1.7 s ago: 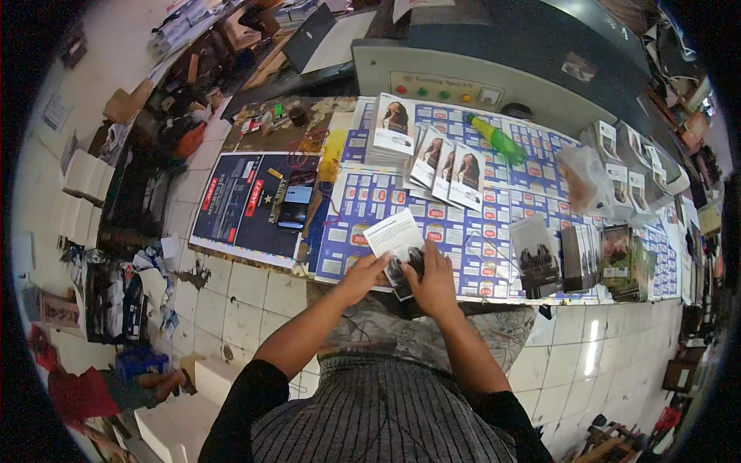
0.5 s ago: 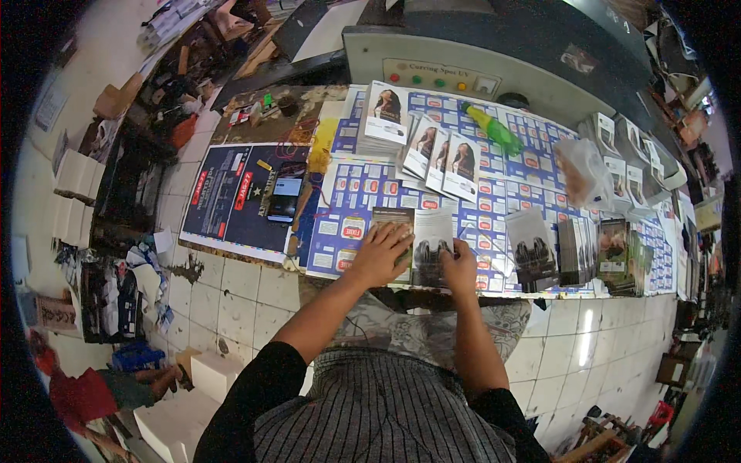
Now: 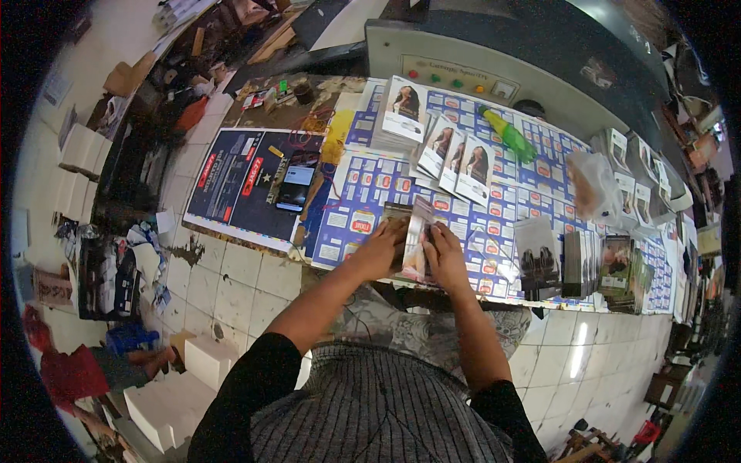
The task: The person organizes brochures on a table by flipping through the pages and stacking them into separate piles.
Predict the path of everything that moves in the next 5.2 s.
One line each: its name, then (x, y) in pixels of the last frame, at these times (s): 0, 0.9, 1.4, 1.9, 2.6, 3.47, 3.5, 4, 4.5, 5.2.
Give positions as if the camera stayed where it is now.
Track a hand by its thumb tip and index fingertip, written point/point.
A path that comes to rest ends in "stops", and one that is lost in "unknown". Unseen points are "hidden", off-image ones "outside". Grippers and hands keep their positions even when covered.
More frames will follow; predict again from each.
folded photo brochure: (413, 242) (398, 245) stops
clear creasing block: hidden hidden hidden hidden hidden (491, 258) (492, 257) (432, 249) (455, 237) (482, 244)
left hand: (401, 260)/(409, 231) (383, 248)/(390, 224) (382, 256)/(389, 225) (381, 266)/(389, 226) (381, 267)/(389, 227) (380, 268)/(388, 227) (379, 269)/(387, 227) (372, 266)/(391, 231) stops

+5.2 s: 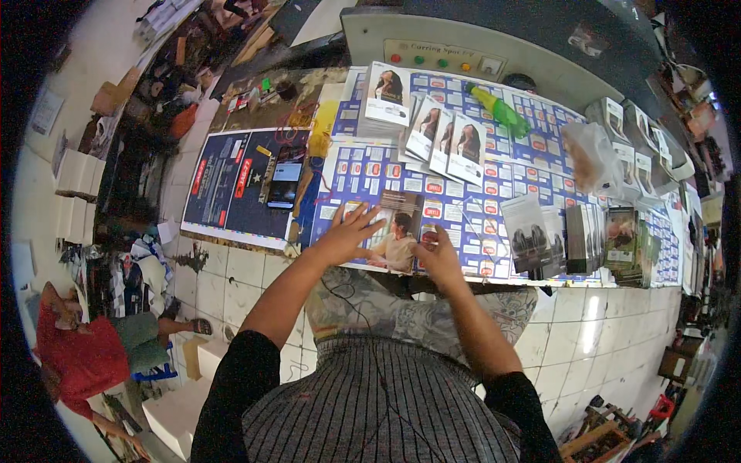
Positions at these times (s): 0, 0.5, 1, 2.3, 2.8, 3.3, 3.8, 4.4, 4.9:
folded photo brochure: (396, 233) (477, 138) (479, 155) stops
folded photo brochure: (527, 233) (527, 233) (523, 235) (409, 235) (414, 231) (398, 231) (393, 230) stops
left hand: (370, 256)/(382, 219) (378, 264)/(381, 217) (376, 262)/(377, 215) (379, 222)/(372, 201) (403, 242)/(408, 222) (371, 234)/(374, 213) (369, 236)/(373, 211) (371, 257)/(374, 209) (370, 259)/(374, 210)
right hand: (417, 237)/(433, 221) (477, 174)/(481, 158) (534, 237)/(551, 234) (442, 239)/(449, 233) (430, 234)/(428, 221) (391, 241)/(396, 213) (383, 239)/(385, 211) stops

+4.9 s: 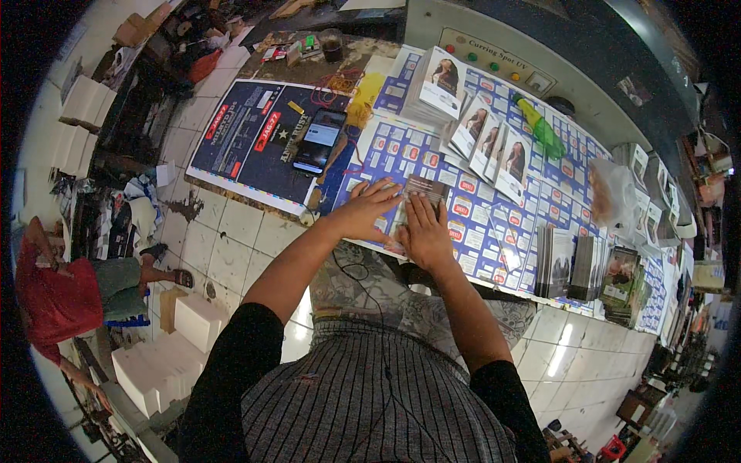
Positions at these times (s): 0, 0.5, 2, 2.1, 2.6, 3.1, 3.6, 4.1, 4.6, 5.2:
folded photo brochure: (417, 218) (415, 219) (416, 219) (417, 219) (416, 218) (416, 217) (523, 169) (511, 161) (520, 169) (520, 169)
folded photo brochure: (562, 262) (562, 262) (562, 262) (562, 262) (562, 262) (562, 262) (562, 262) (562, 262) (547, 249) (408, 220)
clear creasing block: hidden hidden (477, 203) (477, 201) (462, 232) hidden hidden hidden hidden hidden
right hand: (402, 225)/(409, 197) (421, 212)/(432, 187) (458, 203)/(465, 182) (459, 199)/(466, 177) (445, 241)/(440, 221) (453, 230)/(468, 212) (499, 200)/(508, 188) (504, 164)/(528, 168) (516, 264)/(529, 246) (505, 249)/(523, 240)

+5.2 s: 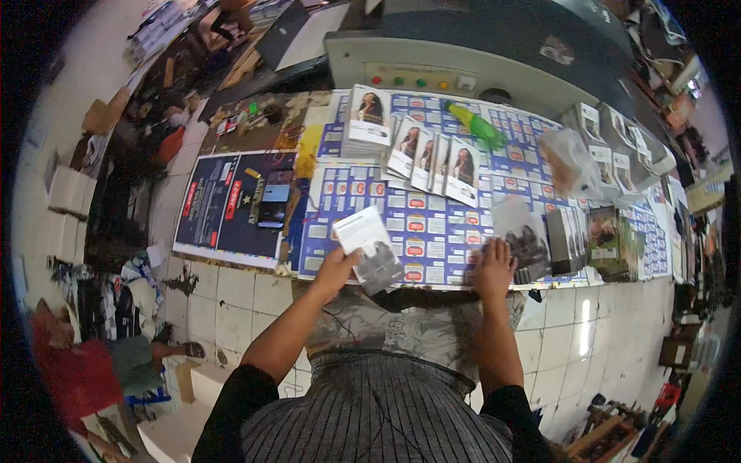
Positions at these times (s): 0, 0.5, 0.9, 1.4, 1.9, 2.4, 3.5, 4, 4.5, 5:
folded photo brochure: (368, 249) (379, 241) (369, 241) (394, 247) (401, 245) (383, 246) (369, 247) stops
left hand: (358, 246)/(363, 244) (371, 244)/(380, 244) (360, 247)/(372, 246) (368, 238)/(358, 220) (399, 258)/(401, 234) (371, 255)/(373, 231) (359, 273)/(360, 226) (359, 277)/(360, 227) unknown
right hand: (477, 251)/(493, 237) (386, 261)/(408, 231) (383, 264)/(389, 240) (422, 252)/(430, 243) (427, 242)/(424, 233) (385, 252)/(389, 224) (378, 247)/(383, 216) (377, 248)/(384, 215) (376, 247)/(384, 215) (414, 234)/(432, 208)

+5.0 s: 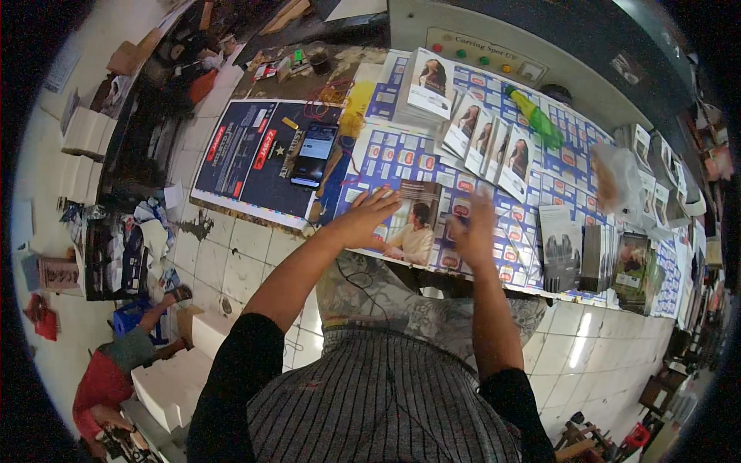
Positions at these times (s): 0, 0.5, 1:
clear creasing block: hidden (457, 222) (467, 192)
right hand: (454, 215)/(477, 192) (454, 236)/(461, 209) (458, 193)/(454, 170)

